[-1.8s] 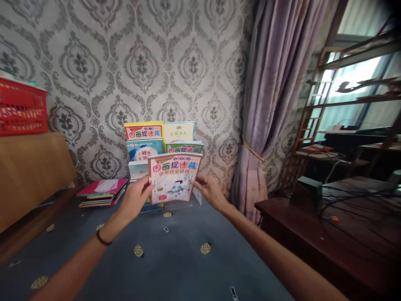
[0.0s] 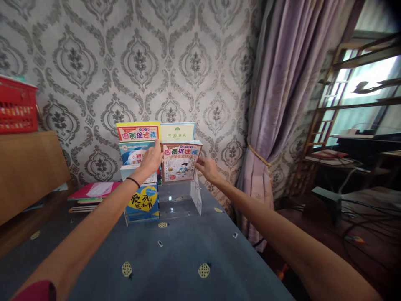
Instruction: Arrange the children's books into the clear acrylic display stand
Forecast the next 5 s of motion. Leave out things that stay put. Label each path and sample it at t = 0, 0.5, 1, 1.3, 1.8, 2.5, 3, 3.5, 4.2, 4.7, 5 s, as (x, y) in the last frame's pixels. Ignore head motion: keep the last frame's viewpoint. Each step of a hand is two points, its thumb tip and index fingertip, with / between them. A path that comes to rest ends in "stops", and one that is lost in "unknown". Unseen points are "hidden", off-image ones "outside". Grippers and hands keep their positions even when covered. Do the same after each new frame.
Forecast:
pink picture puzzle book: (95, 190) (95, 190) (95, 190) (95, 190) (95, 190) (95, 190) (94, 190) (96, 191) (74, 226) (87, 281) (91, 298)
left hand: (162, 153)/(161, 144) (162, 154)/(161, 150) (162, 153)/(162, 155) (165, 156)/(164, 157) (165, 160)/(164, 162) (121, 223)/(123, 226) (110, 197)/(107, 191) (110, 195)/(107, 196) (80, 246)/(77, 251) outside (96, 299)/(103, 293)
right hand: (195, 163)/(195, 165) (194, 161)/(192, 160) (195, 161)/(192, 160) (195, 162)/(192, 160) (196, 164)/(193, 162) (166, 246)/(165, 251) (125, 275)/(124, 279) (125, 276)/(123, 282) (121, 278)/(121, 284) (126, 275)/(120, 272) (126, 286)/(121, 280)

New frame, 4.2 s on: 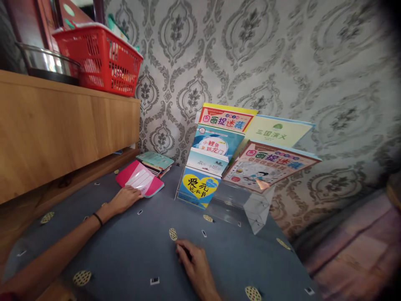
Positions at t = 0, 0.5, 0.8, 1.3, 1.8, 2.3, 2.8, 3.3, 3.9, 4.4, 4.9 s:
pink picture puzzle book: (140, 179) (147, 226) (148, 239) (149, 239) (146, 236) (149, 236) (150, 234) (148, 232) (148, 234) (149, 234) (151, 239)
left hand: (142, 196)/(139, 198) (161, 272)/(155, 262) (152, 243)/(155, 242) (139, 216)/(143, 208) (134, 200)/(139, 201) (134, 201)/(139, 201) (134, 200)/(139, 201) (132, 198)/(139, 202) (132, 197)/(139, 201) (119, 219)/(127, 213) (113, 237)/(124, 231)
right hand: (176, 245)/(170, 246) (182, 245)/(174, 238) (174, 250)/(169, 242) (174, 252)/(169, 242) (144, 253)/(139, 248) (105, 257)/(104, 240) (109, 252)/(104, 237) (109, 247)/(107, 234) (114, 238)/(111, 229) (121, 231)/(117, 224) (123, 227)/(124, 212)

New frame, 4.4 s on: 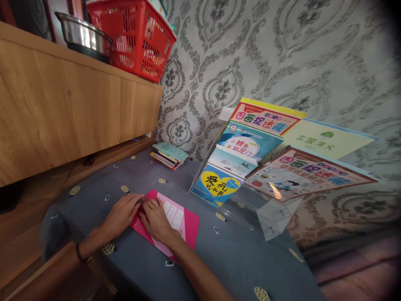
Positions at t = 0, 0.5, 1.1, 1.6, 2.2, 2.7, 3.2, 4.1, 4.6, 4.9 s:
left hand: (139, 204)/(145, 199) (132, 218)/(141, 214) (133, 217)/(140, 216) (132, 217)/(140, 216) (137, 214)/(142, 214) (150, 199)/(156, 195) (150, 197)/(154, 193) (170, 204)/(173, 199) (176, 209)/(181, 205) (181, 212)/(183, 207)
right hand: (139, 214)/(136, 207) (141, 210)/(142, 198) (142, 208)/(143, 195) (141, 208)/(144, 194) (144, 204)/(147, 193) (159, 212)/(160, 200) (186, 229)/(186, 214) (186, 228)/(188, 214) (194, 227)/(193, 216) (196, 226)/(195, 216)

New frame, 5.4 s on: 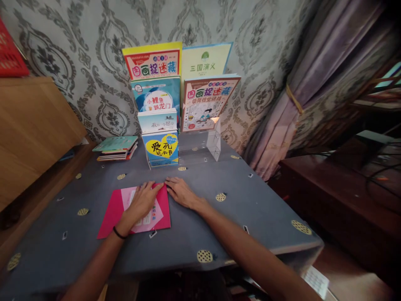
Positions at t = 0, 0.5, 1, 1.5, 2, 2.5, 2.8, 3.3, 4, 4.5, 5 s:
pink picture puzzle book: (137, 209) (137, 208) (136, 209) (134, 207) (132, 199) (167, 212) (167, 212) (167, 212) (166, 205) (169, 196) (165, 197)
left hand: (151, 193)/(162, 184) (152, 196)/(165, 188) (160, 224)/(168, 212) (153, 223)/(159, 217) (109, 175)/(114, 185) (141, 189)/(139, 193) (145, 196)/(148, 191) (142, 196)/(149, 186) (145, 197)/(151, 188) (159, 195)/(161, 185) (177, 198)/(184, 185)
right hand: (167, 189)/(162, 184) (168, 187)/(162, 184) (168, 188)/(163, 184) (173, 192)/(159, 188) (163, 184)/(159, 173) (177, 187)/(179, 190) (169, 189)/(165, 184) (135, 198)/(134, 185) (170, 188)/(168, 179) (173, 185)/(169, 177) (173, 183)/(169, 176)

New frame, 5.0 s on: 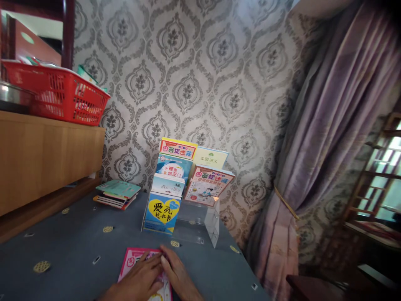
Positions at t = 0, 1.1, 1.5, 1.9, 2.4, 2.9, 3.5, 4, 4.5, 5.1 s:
pink picture puzzle book: (144, 278) (144, 288) outside outside outside outside outside outside outside (162, 297)
left hand: (158, 286)/(171, 267) (163, 293)/(178, 281) outside outside outside outside outside outside/(118, 283) (136, 283)/(137, 270) (150, 267)/(151, 263)
right hand: (161, 258)/(157, 247) (162, 257)/(156, 250) (159, 257)/(154, 251) (158, 256)/(153, 251) (156, 261)/(153, 249) outside outside outside/(151, 291) outside/(160, 277) (190, 279)/(179, 280)

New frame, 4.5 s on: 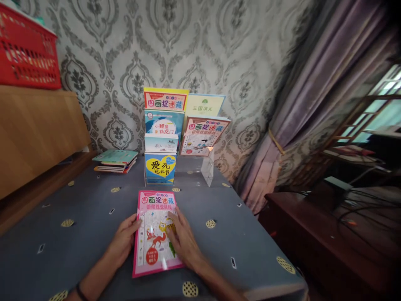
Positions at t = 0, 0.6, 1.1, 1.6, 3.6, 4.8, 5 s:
pink picture puzzle book: (157, 230) (169, 224) (184, 202) (210, 156) (203, 135) stops
left hand: (147, 220)/(148, 212) (155, 209)/(157, 206) (165, 201)/(168, 198) (187, 153)/(186, 157) (189, 131)/(188, 133) (185, 128)/(188, 127) (184, 129)/(187, 128)
right hand: (169, 229)/(168, 213) (189, 210)/(182, 212) (206, 206)/(196, 201) (226, 159)/(221, 152) (217, 138)/(215, 135) (213, 138)/(212, 136) (214, 139)/(212, 137)

